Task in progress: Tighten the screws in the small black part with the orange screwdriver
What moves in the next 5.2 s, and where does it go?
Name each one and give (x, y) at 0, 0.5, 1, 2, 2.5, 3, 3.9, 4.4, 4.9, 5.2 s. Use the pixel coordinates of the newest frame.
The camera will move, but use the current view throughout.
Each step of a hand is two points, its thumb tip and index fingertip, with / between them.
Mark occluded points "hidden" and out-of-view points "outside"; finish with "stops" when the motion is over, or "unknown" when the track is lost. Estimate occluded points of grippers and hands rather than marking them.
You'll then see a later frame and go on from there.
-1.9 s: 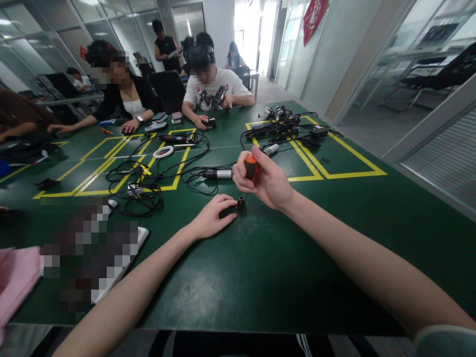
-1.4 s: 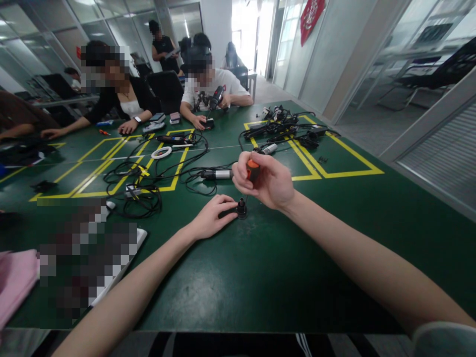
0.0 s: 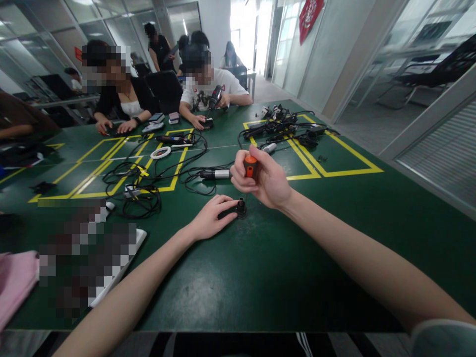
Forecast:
right hand: (247, 137)/(245, 174) (242, 148)/(242, 168) (241, 148)/(242, 174) (248, 138)/(246, 168) (243, 150)/(246, 167) (240, 150)/(244, 173) (245, 138)/(243, 175) (242, 147)/(241, 171) (244, 146)/(241, 169) (247, 134)/(244, 176)

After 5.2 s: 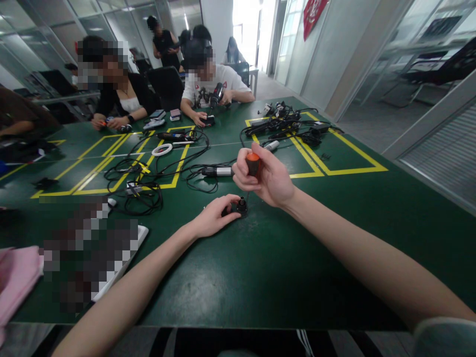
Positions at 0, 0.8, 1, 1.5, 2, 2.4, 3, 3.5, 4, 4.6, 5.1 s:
right hand: (251, 130)/(247, 173) (252, 139)/(248, 166) (250, 146)/(246, 167) (246, 146)/(249, 178) (246, 145)/(249, 170) (250, 140)/(252, 171) (253, 135)/(256, 174) (248, 134)/(260, 170) (245, 135)/(253, 165) (244, 148)/(253, 167) (247, 139)/(254, 172)

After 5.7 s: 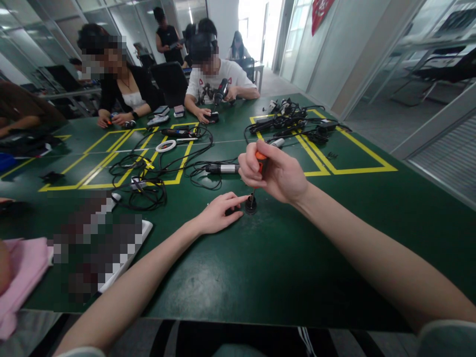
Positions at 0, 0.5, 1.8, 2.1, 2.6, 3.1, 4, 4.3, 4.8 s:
orange and black screwdriver: (262, 165) (263, 163) (264, 166) (268, 163) (267, 165) (261, 168) (260, 181) (263, 174) (263, 173)
right hand: (251, 137)/(259, 171) (252, 137)/(258, 159) (255, 135)/(260, 164) (259, 126)/(264, 165) (253, 132)/(265, 171) (252, 144)/(258, 165) (243, 174)/(252, 181) (254, 173)/(250, 177) (252, 172)/(253, 176)

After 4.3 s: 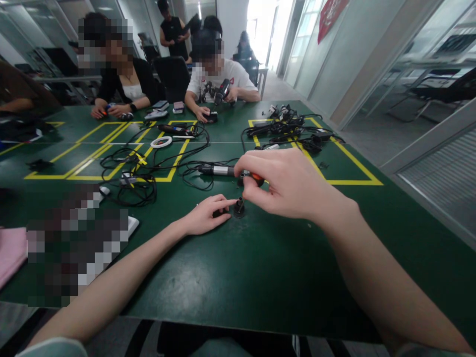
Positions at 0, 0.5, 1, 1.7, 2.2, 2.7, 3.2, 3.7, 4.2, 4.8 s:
right hand: (242, 179)/(239, 182) (241, 177)/(242, 182) (239, 183)/(246, 184) (240, 177)/(235, 171) (237, 177)/(240, 175) (236, 174)/(240, 174) (238, 179)/(240, 179) (242, 182)/(239, 182) (240, 183)/(233, 176) (234, 176)/(239, 179)

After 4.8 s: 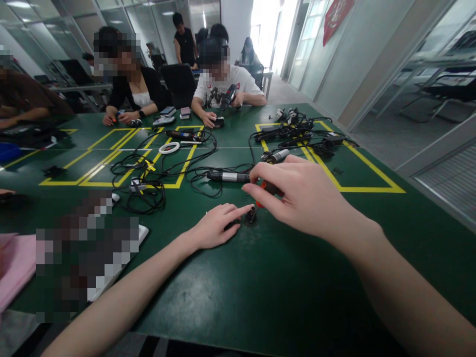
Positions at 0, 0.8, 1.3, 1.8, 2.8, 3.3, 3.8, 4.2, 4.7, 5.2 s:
left hand: (238, 225)/(252, 209) (238, 225)/(251, 213) (238, 225)/(251, 214) (236, 220)/(246, 217) stops

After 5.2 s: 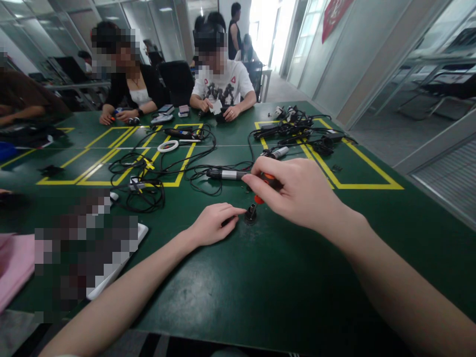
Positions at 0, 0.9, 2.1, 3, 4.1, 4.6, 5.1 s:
right hand: (244, 177)/(255, 186) (249, 175)/(252, 179) (254, 178)/(251, 176) (253, 180)/(251, 177) (244, 177)/(254, 183) stops

